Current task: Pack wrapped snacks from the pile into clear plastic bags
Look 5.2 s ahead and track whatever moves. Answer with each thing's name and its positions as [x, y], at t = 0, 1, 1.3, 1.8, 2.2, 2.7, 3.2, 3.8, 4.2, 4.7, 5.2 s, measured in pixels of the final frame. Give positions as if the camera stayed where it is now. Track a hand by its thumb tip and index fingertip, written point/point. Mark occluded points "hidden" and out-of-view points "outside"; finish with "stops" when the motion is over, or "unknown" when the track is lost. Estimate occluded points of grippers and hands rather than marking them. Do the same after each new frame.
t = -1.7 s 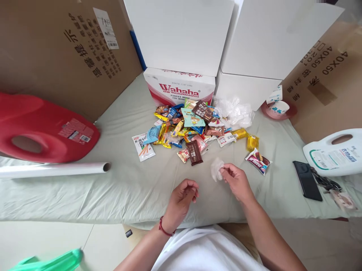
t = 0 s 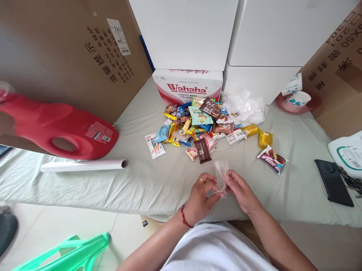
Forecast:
clear plastic bag: [221, 178] [204, 177] [211, 177] [215, 175] [213, 179] [212, 180] [216, 177] [208, 178] [220, 187] [213, 189] [206, 188]
left hand: [222, 192]/[219, 194] [193, 171]/[191, 172] [180, 173]/[181, 167] [184, 177]/[182, 180] [179, 171]/[178, 172] [204, 186]/[203, 168] [187, 182]/[188, 188] [195, 200]/[204, 188] [204, 186]/[210, 175] [197, 199]/[201, 188] [188, 181]/[186, 166]
right hand: [226, 175]/[223, 181] [213, 193]/[210, 193] [219, 178]/[220, 181] [226, 175]/[227, 176] [234, 180]/[233, 183] [225, 177]/[226, 181] [254, 168]/[257, 171] [209, 200]/[203, 201] [243, 222]/[234, 213] [227, 185]/[220, 176] [224, 171]/[219, 168]

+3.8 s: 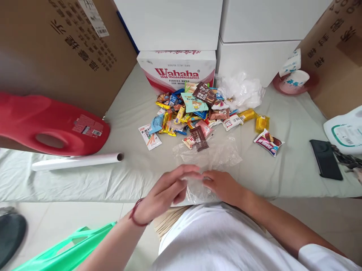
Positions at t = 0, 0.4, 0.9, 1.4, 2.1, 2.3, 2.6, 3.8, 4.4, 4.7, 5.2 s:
clear plastic bag: [206, 164] [219, 172] [211, 174] [206, 172] stops
dark brown snack bar: [199, 139] [199, 139] [199, 139] [199, 139] [203, 135] [208, 136] [240, 110] [202, 165] [207, 167] [208, 163] [205, 168]
left hand: [194, 184]/[202, 172] [203, 172]/[208, 161] [196, 184]/[199, 173] [187, 169]/[184, 154] [190, 171]/[184, 154] [189, 170]/[183, 154] [187, 168]/[180, 153] [194, 184]/[190, 158] [193, 186]/[185, 158] [185, 193]/[181, 161] [176, 195]/[180, 169]
right hand: [208, 185]/[203, 186] [242, 201]/[233, 195] [225, 169]/[218, 161] [222, 156]/[217, 154] [196, 138]/[198, 135] [200, 130]/[204, 130] [234, 114]/[237, 105] [207, 167]/[199, 158] [210, 172]/[205, 161] [211, 171]/[205, 158] [198, 118]/[191, 103]

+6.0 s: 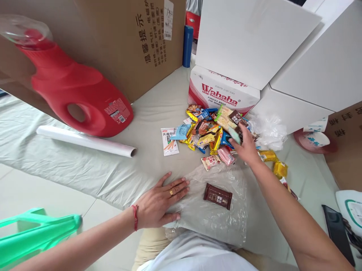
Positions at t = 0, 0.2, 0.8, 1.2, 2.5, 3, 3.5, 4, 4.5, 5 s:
dark brown snack bar: [245, 129] [245, 129] [245, 129] [245, 129] [263, 148] [216, 199] [216, 197] [217, 191] [214, 190] [214, 190]
mint green snack packet: [232, 133] [228, 141] [230, 144] stops
left hand: [179, 218]/[192, 189] [178, 211]/[189, 185] [208, 204]/[219, 200] [208, 200]/[219, 200] [198, 181]/[202, 166] [199, 182]/[201, 166] [198, 182]/[201, 166] [198, 182]/[201, 166] [192, 180]/[196, 166] [172, 190]/[190, 190]
right hand: [229, 140]/[235, 125] [225, 159]/[224, 147] [191, 217]/[181, 206] [191, 214]/[182, 204] [263, 152]/[260, 147] [221, 199]/[219, 188] [217, 205]/[215, 189] [219, 199]/[215, 184] [225, 255]/[222, 215] [237, 199]/[230, 199]

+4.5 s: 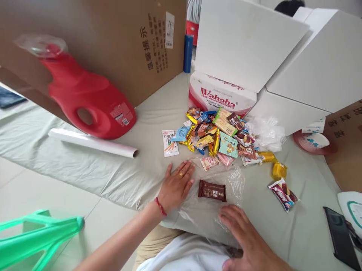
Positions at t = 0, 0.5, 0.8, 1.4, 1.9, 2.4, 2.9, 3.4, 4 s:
clear plastic bag: [210, 197] [216, 195] [212, 197] [213, 193] [213, 185] [217, 185] [218, 183] [208, 183] [210, 188]
dark brown snack bar: [212, 193] [212, 193] [212, 193] [212, 193] [212, 193] [212, 193] [212, 193] [208, 187] [208, 189]
dark brown snack bar: [213, 190] [213, 190] [213, 190] [213, 190] [213, 190] [213, 190] [213, 190] [207, 185] [207, 186]
left hand: [192, 178]/[195, 165] [172, 187]/[190, 188] [164, 201]/[191, 189] [184, 187]/[184, 190] [158, 184]/[160, 178] [205, 190]/[210, 178] [205, 183]/[207, 177] [200, 178]/[201, 176] [196, 180]/[193, 181]
right hand: [223, 250]/[220, 212] [235, 197]/[229, 197] [230, 183]/[226, 186] [228, 177]/[225, 179] [234, 177]/[230, 178] [235, 175]/[231, 175] [213, 164]/[214, 157] [212, 186]/[209, 185] [206, 204]/[199, 190]

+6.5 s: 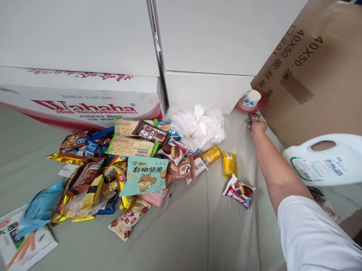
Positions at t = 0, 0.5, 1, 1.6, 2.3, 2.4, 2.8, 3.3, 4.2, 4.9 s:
clear plastic bag: hidden hidden [197, 104] [111, 256] [140, 265] outside outside outside outside outside
right hand: [253, 117]/[254, 120] [261, 110]/[255, 113] [200, 96]/[201, 97] [133, 242]/[139, 234] [171, 231]/[160, 227] [154, 240]/[153, 222] [137, 266]/[144, 239] [160, 235]/[174, 220] [172, 267]/[168, 251] outside

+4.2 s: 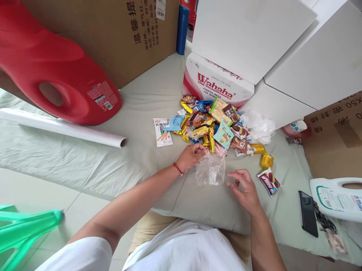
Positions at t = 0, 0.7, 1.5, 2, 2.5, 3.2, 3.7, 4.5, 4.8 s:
clear plastic bag: [211, 169] [219, 165] [213, 170] [208, 176] [206, 182] [211, 171] [213, 173] [212, 183] [226, 191]
left hand: [211, 152]/[205, 153] [202, 166]/[198, 168] [215, 187]/[213, 190] [190, 178]/[199, 173] [192, 171]/[188, 171] [214, 189]/[217, 187] [215, 183]/[216, 185] [193, 158]/[188, 160] [209, 164]/[203, 163]
right hand: [228, 183]/[228, 175] [230, 177]/[228, 183] [230, 181]/[224, 181] [238, 170]/[230, 170] [224, 179]/[220, 174] [235, 178]/[229, 178] [228, 181]/[225, 178] [245, 188]/[241, 186] [239, 176]/[229, 158]

